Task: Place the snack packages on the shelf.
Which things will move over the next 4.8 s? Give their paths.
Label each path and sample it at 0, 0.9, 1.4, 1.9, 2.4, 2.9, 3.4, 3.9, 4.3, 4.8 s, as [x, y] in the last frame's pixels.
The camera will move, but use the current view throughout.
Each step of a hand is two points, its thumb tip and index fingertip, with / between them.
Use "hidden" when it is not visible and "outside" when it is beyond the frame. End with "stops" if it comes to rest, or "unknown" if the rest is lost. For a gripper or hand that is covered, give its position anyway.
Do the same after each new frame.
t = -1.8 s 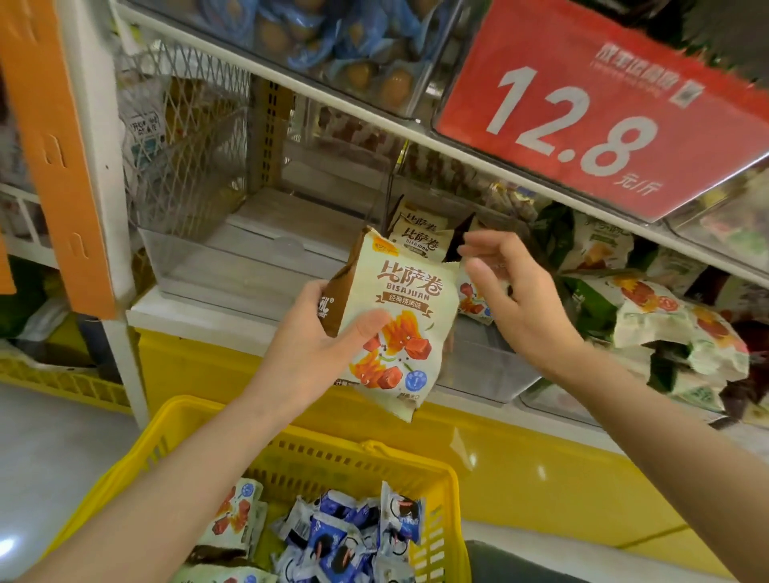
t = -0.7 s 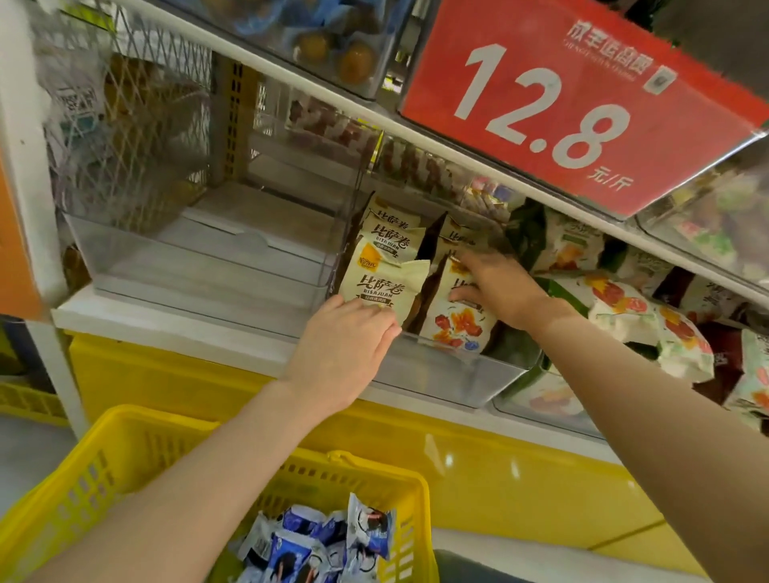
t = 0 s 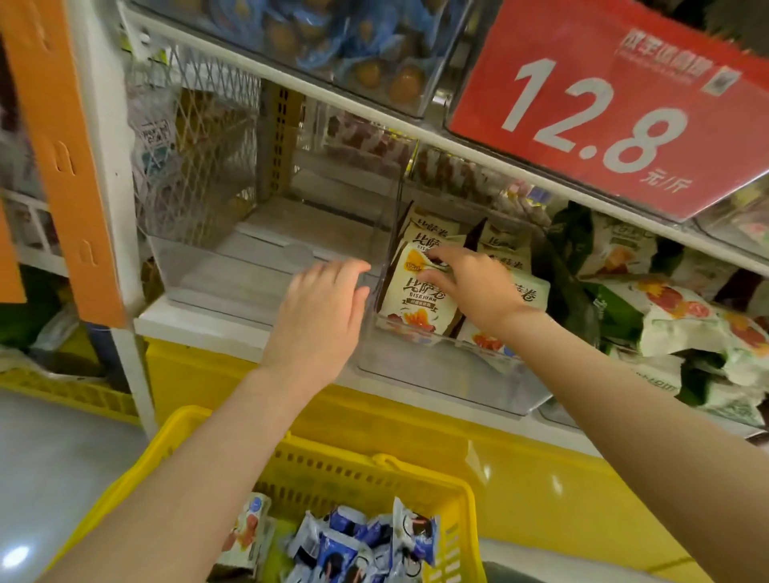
cream and brown pizza roll bag: outside outside outside outside outside [160, 542] [68, 536] [83, 522] [84, 537] [179, 511]
cream and brown pizza roll bag: [245, 531] [245, 531] [245, 531] [245, 531] [245, 531] [245, 531] [245, 531] [233, 579] outside [321, 518]
left hand: [364, 283]/[366, 270] [366, 298]/[359, 300] [260, 420]/[271, 406] [76, 564]/outside [76, 556]/[68, 572] [134, 525]/[127, 509] [86, 524]/[44, 508] [100, 514]/[59, 494] [101, 529]/[60, 502] [189, 495]/[145, 463]
right hand: [415, 270]/[424, 244] [426, 247]/[429, 230] [368, 444]/[366, 402] outside/[248, 572] outside [183, 557]/[184, 548] [232, 475]/[235, 458] [199, 564]/[240, 516] outside/[226, 536] [288, 519]/[328, 459]

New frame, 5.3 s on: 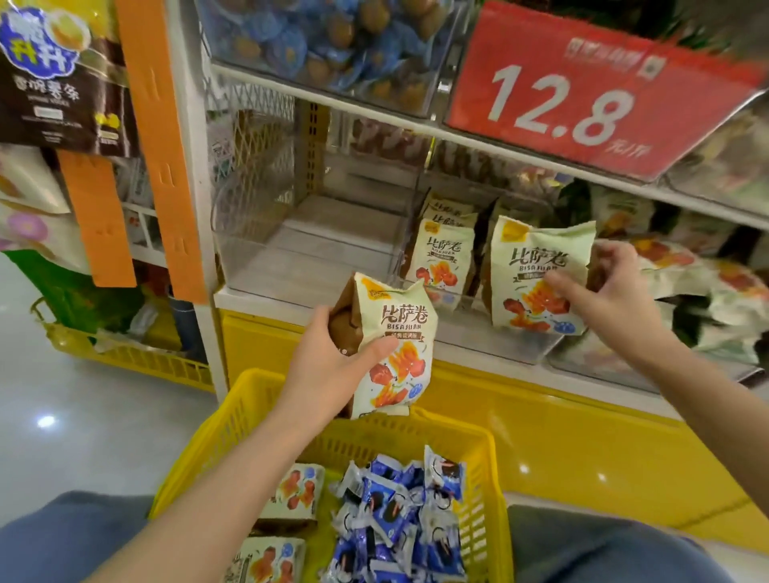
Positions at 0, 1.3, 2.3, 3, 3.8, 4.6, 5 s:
cream and brown pizza roll bag: [387, 345] [425, 306] [486, 247] [442, 276] [443, 284] stops
cream and brown pizza roll bag: [537, 276] [517, 293] [516, 303] stops
left hand: [395, 336]/[364, 314] [433, 292]/[402, 275] [415, 268]/[405, 236] [383, 267]/[378, 273] [301, 353]/[306, 342] [184, 467]/[180, 486] [186, 466]/[181, 483]
right hand: [544, 270]/[578, 246] [504, 292]/[507, 242] [482, 248]/[501, 202] [431, 272]/[434, 227] [403, 380]/[407, 355] [269, 556]/[274, 518] [248, 569]/[282, 546]

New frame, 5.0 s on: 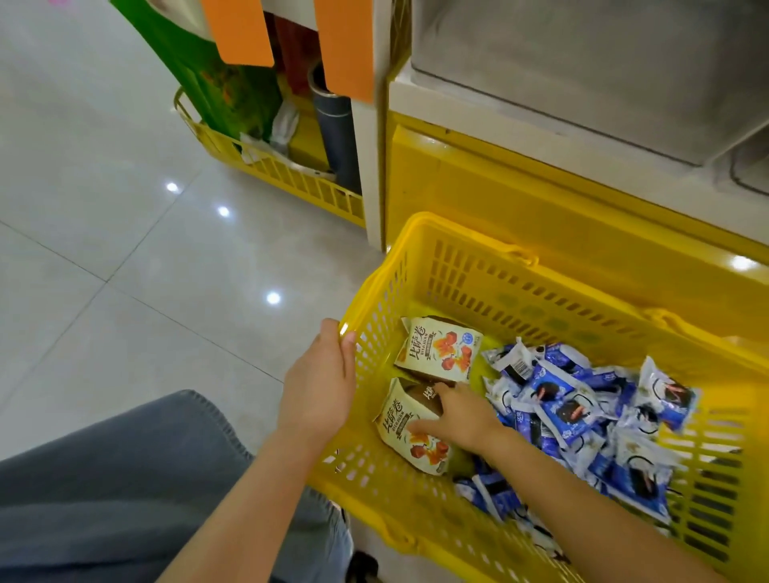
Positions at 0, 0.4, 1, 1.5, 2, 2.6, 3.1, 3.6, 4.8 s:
cream and brown pizza roll bag: [415, 427] [440, 364] [369, 314] [396, 300] [396, 313] [439, 392] [616, 373] outside hidden
cream and brown pizza roll bag: [439, 350] [439, 350] [439, 350] [407, 412] [416, 408] [597, 383] outside hidden hidden
left hand: [352, 329]/[346, 344] [341, 323]/[338, 318] [368, 304]/[344, 290] [395, 294]/[367, 276] [398, 300]/[369, 282] [444, 357]/[407, 341] [670, 310]/[616, 301] outside unknown
right hand: [405, 421]/[433, 403] [442, 358]/[458, 342] [439, 312]/[442, 296] [418, 403]/[431, 383] [413, 409]/[428, 388] [603, 381]/[645, 342] outside/[708, 377] unknown

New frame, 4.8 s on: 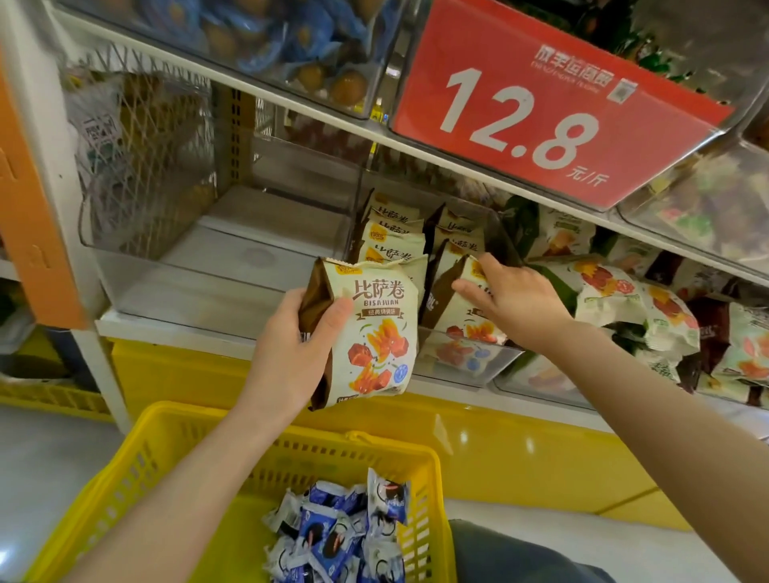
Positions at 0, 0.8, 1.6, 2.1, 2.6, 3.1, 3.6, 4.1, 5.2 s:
cream and brown pizza roll bag: [394, 256] [392, 305] [391, 252] stops
cream and brown pizza roll bag: [365, 331] [297, 269] [348, 307] [410, 252] [415, 277] [390, 301] [384, 296] [410, 313] [386, 319]
cream and brown pizza roll bag: [469, 307] [469, 306] [469, 306] [469, 306] [469, 306] [469, 306] [469, 306] [488, 294] [492, 312]
left hand: [348, 296]/[339, 295] [265, 236]/[268, 235] [340, 291]/[339, 253] [362, 254]/[362, 219] [334, 294]/[329, 295] [355, 275]/[346, 241] [367, 305]/[367, 251] [404, 305]/[406, 268] [309, 520]/[317, 501]
right hand: [454, 281]/[474, 262] [377, 309]/[380, 248] [376, 220]/[357, 218] [403, 271]/[419, 210] [412, 282]/[412, 209] [374, 302]/[383, 253] [383, 329]/[402, 283] [461, 294]/[487, 245] [375, 500]/[382, 476]

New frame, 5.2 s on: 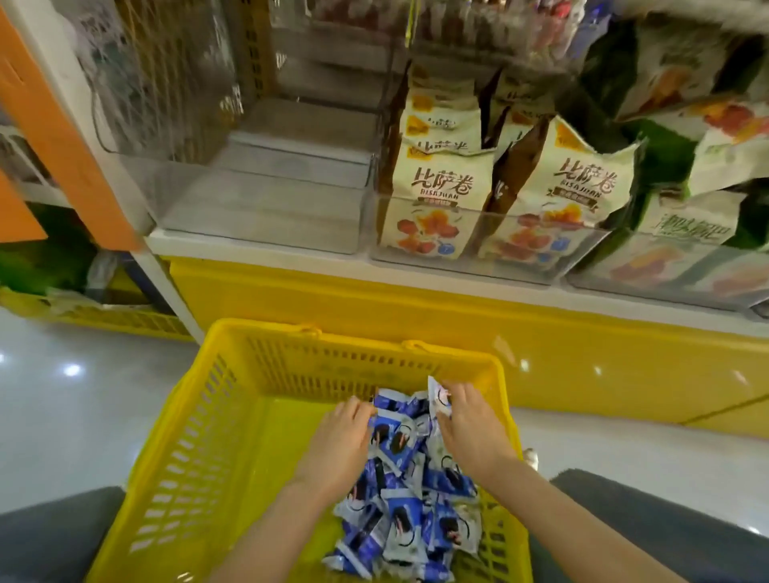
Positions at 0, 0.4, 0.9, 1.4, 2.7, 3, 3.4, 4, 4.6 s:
small blue and white cookie packet: [440, 400] [439, 402] [430, 409] [402, 420] [216, 170] [250, 92] [267, 114] [243, 102] [254, 106]
small blue and white cookie packet: [389, 433] [389, 427] [386, 431] [360, 435] [104, 207] [86, 190] [96, 173] [81, 158] [117, 165]
left hand: [372, 418]/[379, 403] [401, 442]/[395, 422] [401, 443]/[381, 429] [375, 409]/[377, 404] [147, 199]/[121, 176] [109, 177]/[93, 161] [130, 170]/[109, 160] [108, 158]/[93, 140] [102, 169]/[107, 154]
right hand: [435, 401]/[441, 380] [443, 413]/[447, 389] [417, 417]/[443, 391] [391, 403]/[413, 396] [194, 190]/[177, 142] [232, 94]/[247, 61] [254, 110]/[264, 87] [226, 94]/[235, 65] [126, 167]/[119, 142]

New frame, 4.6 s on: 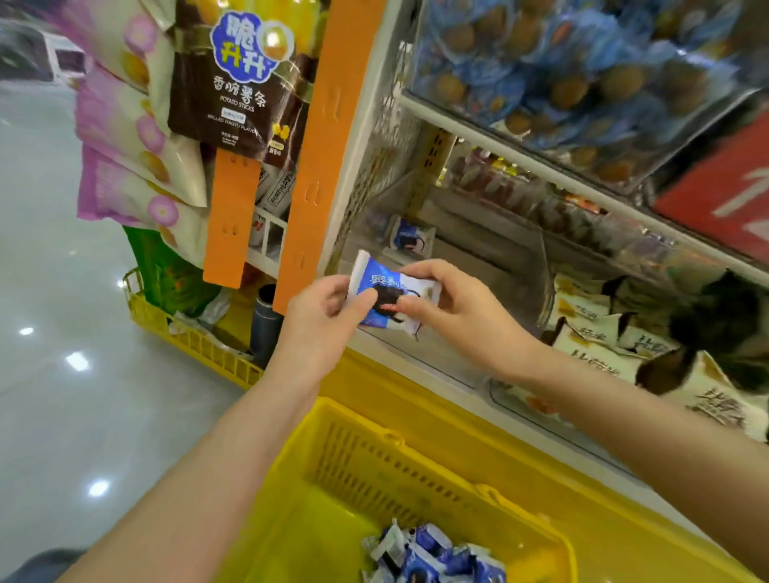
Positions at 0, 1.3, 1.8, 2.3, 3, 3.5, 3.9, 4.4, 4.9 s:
small blue and white cookie packet: [392, 295] [445, 256] [439, 252] [447, 258] stops
left hand: [369, 288]/[369, 277] [385, 274]/[380, 285] [385, 274]/[382, 285] [402, 282]/[392, 273] [273, 492]/[263, 464] [254, 485]/[245, 488] [292, 514]/[287, 474] outside outside
right hand: [395, 297]/[391, 277] [445, 258]/[451, 243] [432, 255]/[443, 239] [458, 318]/[454, 293] [432, 573]/[434, 537] outside outside/[405, 569] outside outside

